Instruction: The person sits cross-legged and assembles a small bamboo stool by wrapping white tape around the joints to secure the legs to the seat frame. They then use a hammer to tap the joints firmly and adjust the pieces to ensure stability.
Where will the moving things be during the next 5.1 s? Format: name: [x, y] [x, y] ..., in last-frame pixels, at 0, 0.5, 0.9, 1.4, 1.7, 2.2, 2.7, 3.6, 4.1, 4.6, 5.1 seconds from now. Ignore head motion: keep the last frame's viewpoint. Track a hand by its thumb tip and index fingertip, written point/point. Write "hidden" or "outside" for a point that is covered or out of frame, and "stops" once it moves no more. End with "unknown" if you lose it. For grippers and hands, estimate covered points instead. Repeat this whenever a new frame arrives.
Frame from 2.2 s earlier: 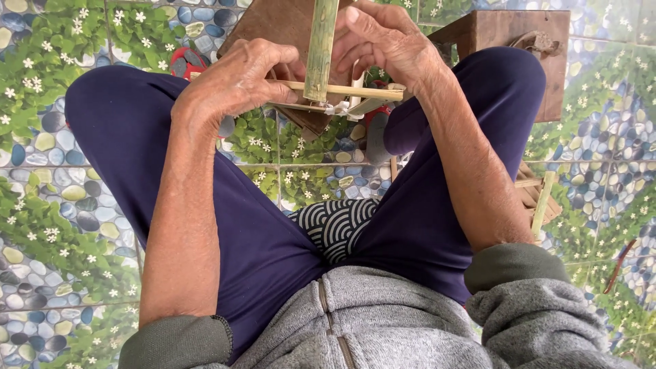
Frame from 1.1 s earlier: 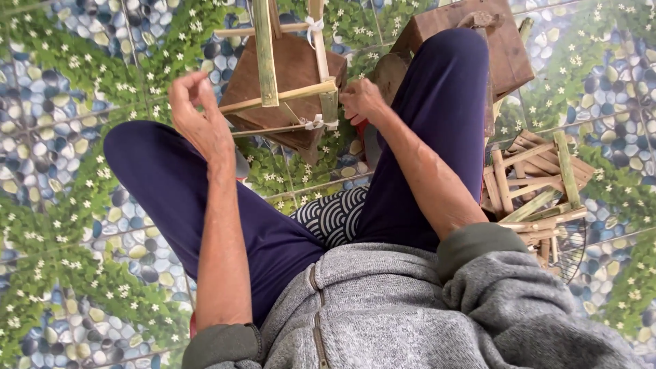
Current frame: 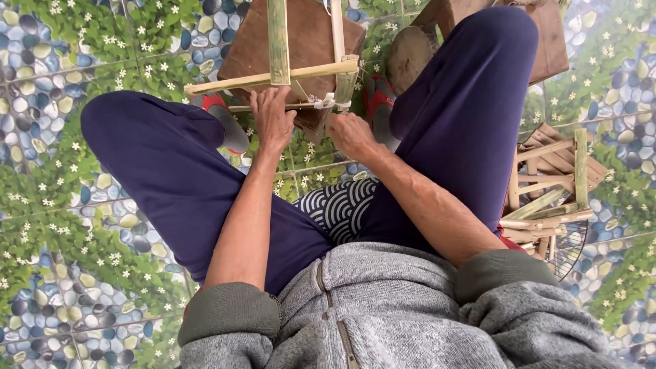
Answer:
bamboo stool frame: [278, 26] [282, 35] [285, 37] [288, 40] [286, 35] outside outside [265, 7] [260, 7] [261, 13] [265, 11]
left hand: [293, 114]/[290, 91] [304, 115]/[296, 104] [303, 110]/[297, 98] [303, 109]/[296, 94] [303, 114]/[296, 96] [297, 140]/[287, 141] outside outside outside outside outside
right hand: [333, 130]/[334, 133] [315, 112]/[309, 94] [310, 104]/[305, 83] [310, 106]/[303, 80] [311, 108]/[304, 82] [362, 108]/[358, 103] outside outside unknown

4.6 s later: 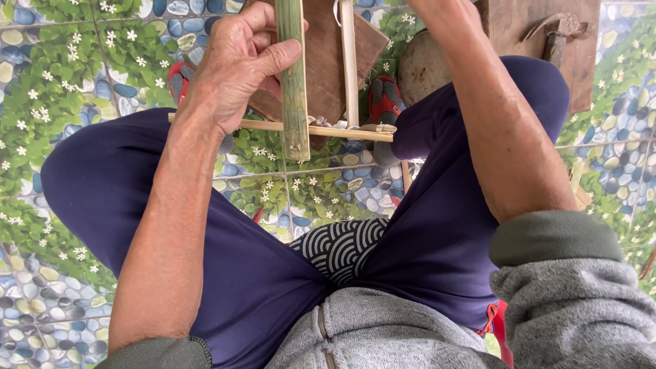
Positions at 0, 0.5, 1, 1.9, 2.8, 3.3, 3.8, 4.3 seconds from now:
bamboo stool frame: [292, 46] [296, 44] [300, 46] stops
left hand: [301, 48]/[306, 31] [302, 37]/[307, 31] [303, 36]/[300, 3] [307, 35]/[310, 42] [304, 36]/outside [306, 35]/[305, 19] [306, 35]/[304, 12] [307, 34]/[305, 38]

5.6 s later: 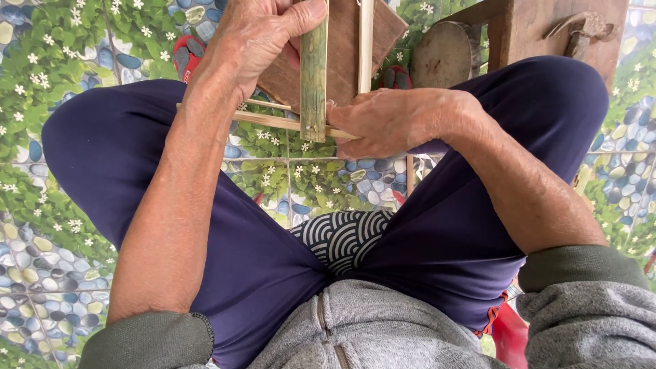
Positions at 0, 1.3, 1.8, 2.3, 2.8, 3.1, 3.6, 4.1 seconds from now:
bamboo stool frame: [314, 29] [317, 30] [314, 30] [315, 31] [313, 31] [314, 36] [315, 38] outside
left hand: [323, 9]/[322, 21] [327, 12]/[321, 7] [324, 11]/[320, 6] [327, 7]/outside [328, 8]/outside [324, 7]/outside [327, 6]/[307, 5] [312, 11]/outside
right hand: [337, 152]/[347, 129] [342, 152]/[341, 130] [341, 156]/[343, 132] [341, 101]/[342, 103] [341, 115]/[340, 119] [333, 121]/[341, 113] [340, 116]/[339, 110] [609, 67]/[599, 70]

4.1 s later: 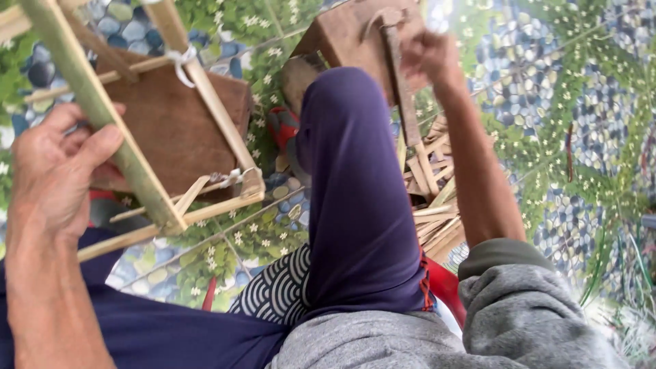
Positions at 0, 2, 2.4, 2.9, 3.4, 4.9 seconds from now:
bamboo stool frame: [102, 113] [109, 126] [114, 93] [132, 126] [110, 108] [89, 115]
claw hammer with wooden handle: [402, 92] [212, 46] outside [116, 361] [11, 360] outside
left hand: [119, 129]/[116, 108] [119, 110]/[98, 70] [130, 100]/[106, 56] [126, 99]/[103, 66] [119, 93]/[81, 52] [94, 100]/[49, 64]
right hand: [408, 46]/[403, 51] [199, 87]/[262, 108] [68, 316]/[44, 288] [96, 320]/[89, 328] [29, 360]/[5, 321] outside

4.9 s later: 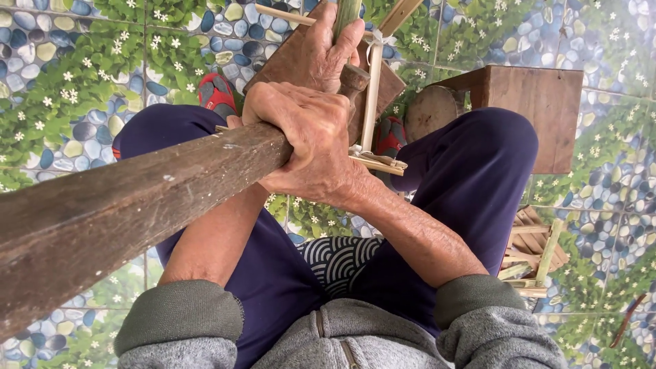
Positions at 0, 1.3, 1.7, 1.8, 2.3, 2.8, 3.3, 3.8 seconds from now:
bamboo stool frame: [343, 41] [342, 55] [349, 54] [345, 55] [319, 62] [333, 68] stops
claw hammer with wooden handle: [220, 169] [444, 45] outside [638, 63] [525, 105] [516, 100] [513, 106] [513, 106]
left hand: [362, 33]/outside [359, 23]/[365, 27] [369, 16]/[360, 19] [364, 15]/[352, 24] [310, 42]/[302, 31] [314, 40]/[303, 29] [298, 56]/[292, 39] [314, 93]/[307, 70]
right hand: [227, 120]/[266, 140] outside/[484, 6] outside [649, 12]/[643, 35] [504, 106]/[529, 97] [516, 96]/[524, 92] [507, 73]/[454, 39] [355, 105]/[352, 94]

